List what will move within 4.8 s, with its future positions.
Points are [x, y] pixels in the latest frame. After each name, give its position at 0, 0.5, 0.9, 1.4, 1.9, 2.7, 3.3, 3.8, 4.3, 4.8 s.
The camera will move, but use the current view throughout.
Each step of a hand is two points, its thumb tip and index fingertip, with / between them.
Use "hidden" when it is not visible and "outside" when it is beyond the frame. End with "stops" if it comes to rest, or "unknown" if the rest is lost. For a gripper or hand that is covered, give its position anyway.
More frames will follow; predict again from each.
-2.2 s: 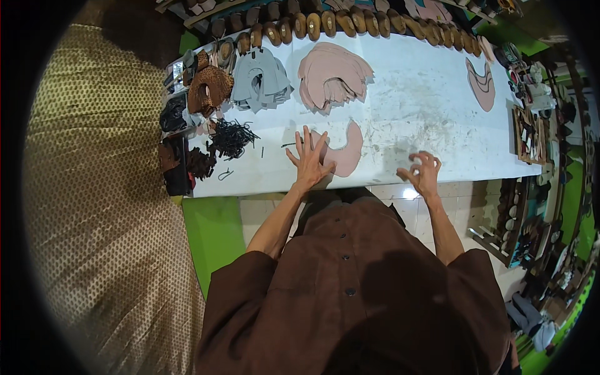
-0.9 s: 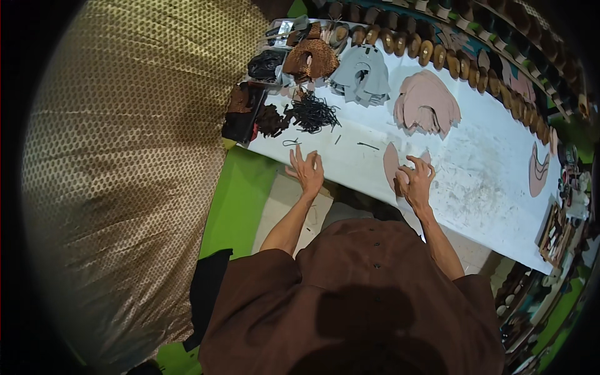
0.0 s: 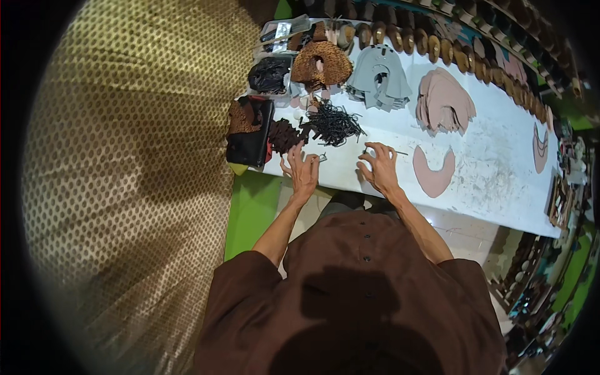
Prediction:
thin black strip: [322, 157] [362, 161] [372, 152] [391, 165] [420, 177] [417, 173] [427, 162] [423, 148] stops
left hand: [318, 161]/[315, 159] [358, 162]/[357, 158] [364, 155]/[364, 151] [390, 168]/[391, 157] [400, 181]/[401, 177] [404, 151]/[407, 144] [384, 140]/[385, 136] [399, 154]/[399, 150] [406, 163]/[406, 155] [406, 162]/[412, 149]
right hand: [361, 165]/[362, 159] [364, 167]/[369, 164] [388, 154]/[390, 147] [393, 173]/[395, 169] [423, 186]/[426, 182] [412, 181]/[413, 177] [419, 167]/[421, 166] [417, 153]/[418, 152] stops

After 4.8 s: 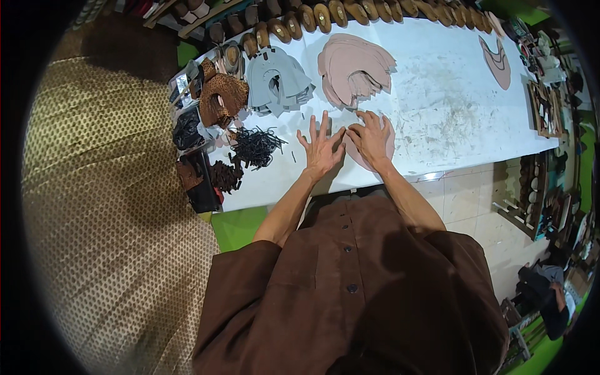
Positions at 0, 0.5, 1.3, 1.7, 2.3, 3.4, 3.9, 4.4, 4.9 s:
right hand: [350, 133]/[352, 129] [359, 137]/[361, 135] [357, 137]/[359, 134] [357, 140]/[361, 135] stops

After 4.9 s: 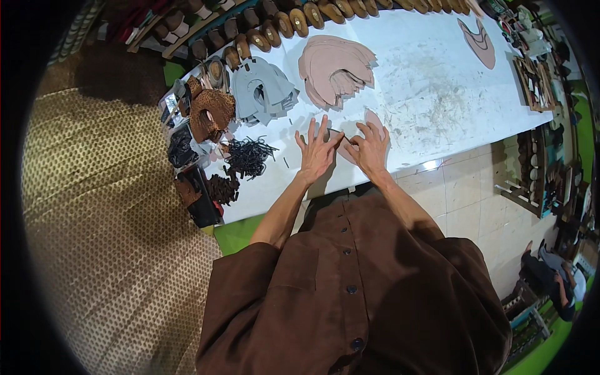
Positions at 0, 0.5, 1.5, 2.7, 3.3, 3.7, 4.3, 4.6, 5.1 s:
left hand: [330, 148]/[344, 134] [330, 147]/[343, 135] [330, 148]/[347, 135] [342, 151]/[349, 139] stops
right hand: [347, 145]/[354, 143] [351, 145]/[355, 144] [352, 145]/[354, 144] [358, 151]/[363, 147] [360, 148]/[364, 146] stops

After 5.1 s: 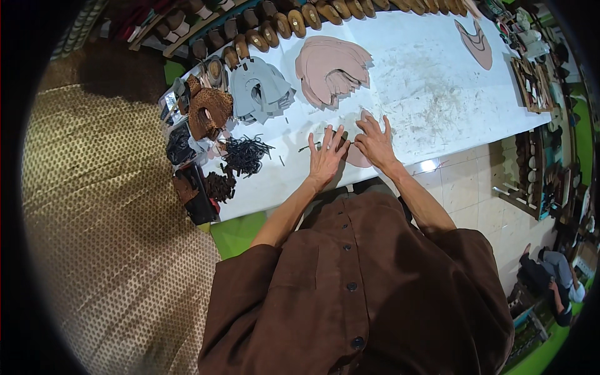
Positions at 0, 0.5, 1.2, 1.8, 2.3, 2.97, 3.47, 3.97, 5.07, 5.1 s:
left hand: [336, 155]/[349, 141] [337, 155]/[352, 142] [343, 157]/[354, 143] [348, 157]/[355, 143] stops
right hand: [356, 144]/[358, 142] [357, 143]/[358, 141] [366, 142]/[366, 139] [363, 139]/[367, 136] [364, 137]/[367, 135] [365, 137]/[366, 133] [366, 146]/[367, 143] [366, 144]/[365, 140] [373, 137]/[372, 132] [374, 136]/[374, 131]

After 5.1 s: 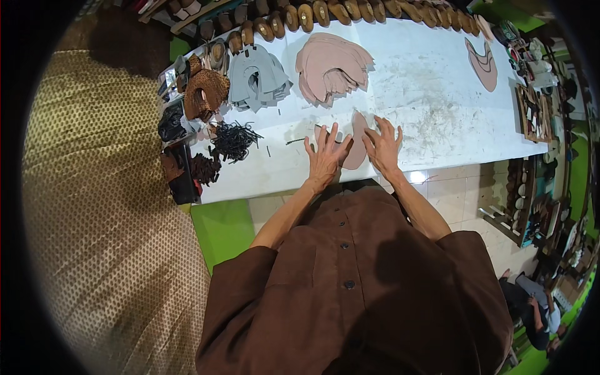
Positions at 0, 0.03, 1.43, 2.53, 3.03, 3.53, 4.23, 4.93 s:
left hand: [338, 153]/[348, 137] [337, 154]/[345, 137] [332, 157]/[337, 139] [332, 174]/[337, 165] [339, 165]/[344, 148] [340, 165]/[344, 148] [340, 165]/[344, 147] [296, 146]/[296, 143]
right hand: [363, 141]/[363, 135] [364, 140]/[365, 134] [351, 153]/[345, 138] [361, 145]/[364, 135] [350, 151]/[354, 149] [349, 149]/[353, 147] [362, 139]/[363, 134] unknown

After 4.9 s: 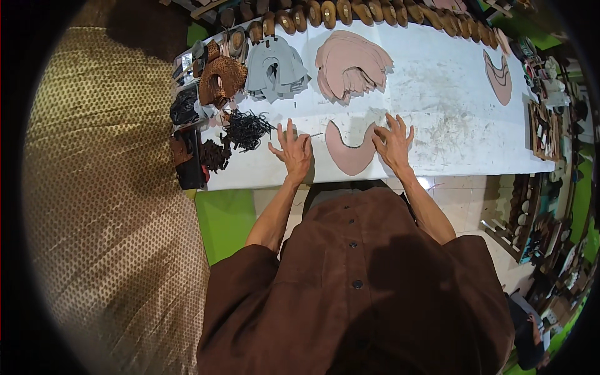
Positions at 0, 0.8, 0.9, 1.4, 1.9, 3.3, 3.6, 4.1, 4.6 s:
pink U-shaped leather piece: [359, 161] [360, 161] [360, 161] [352, 160] [348, 160] [346, 160] [348, 160] [355, 157] [357, 157]
thin black strip: [312, 136] [372, 139] [379, 137] [381, 137] [378, 138] [360, 145] stops
left hand: [309, 140]/[308, 137] [363, 147]/[361, 133] [356, 152]/[347, 132] [343, 160]/[327, 133] [333, 154]/[322, 132] [327, 133]/[319, 130] [336, 143]/[328, 139] [351, 157]/[353, 150] [353, 161]/[358, 148]

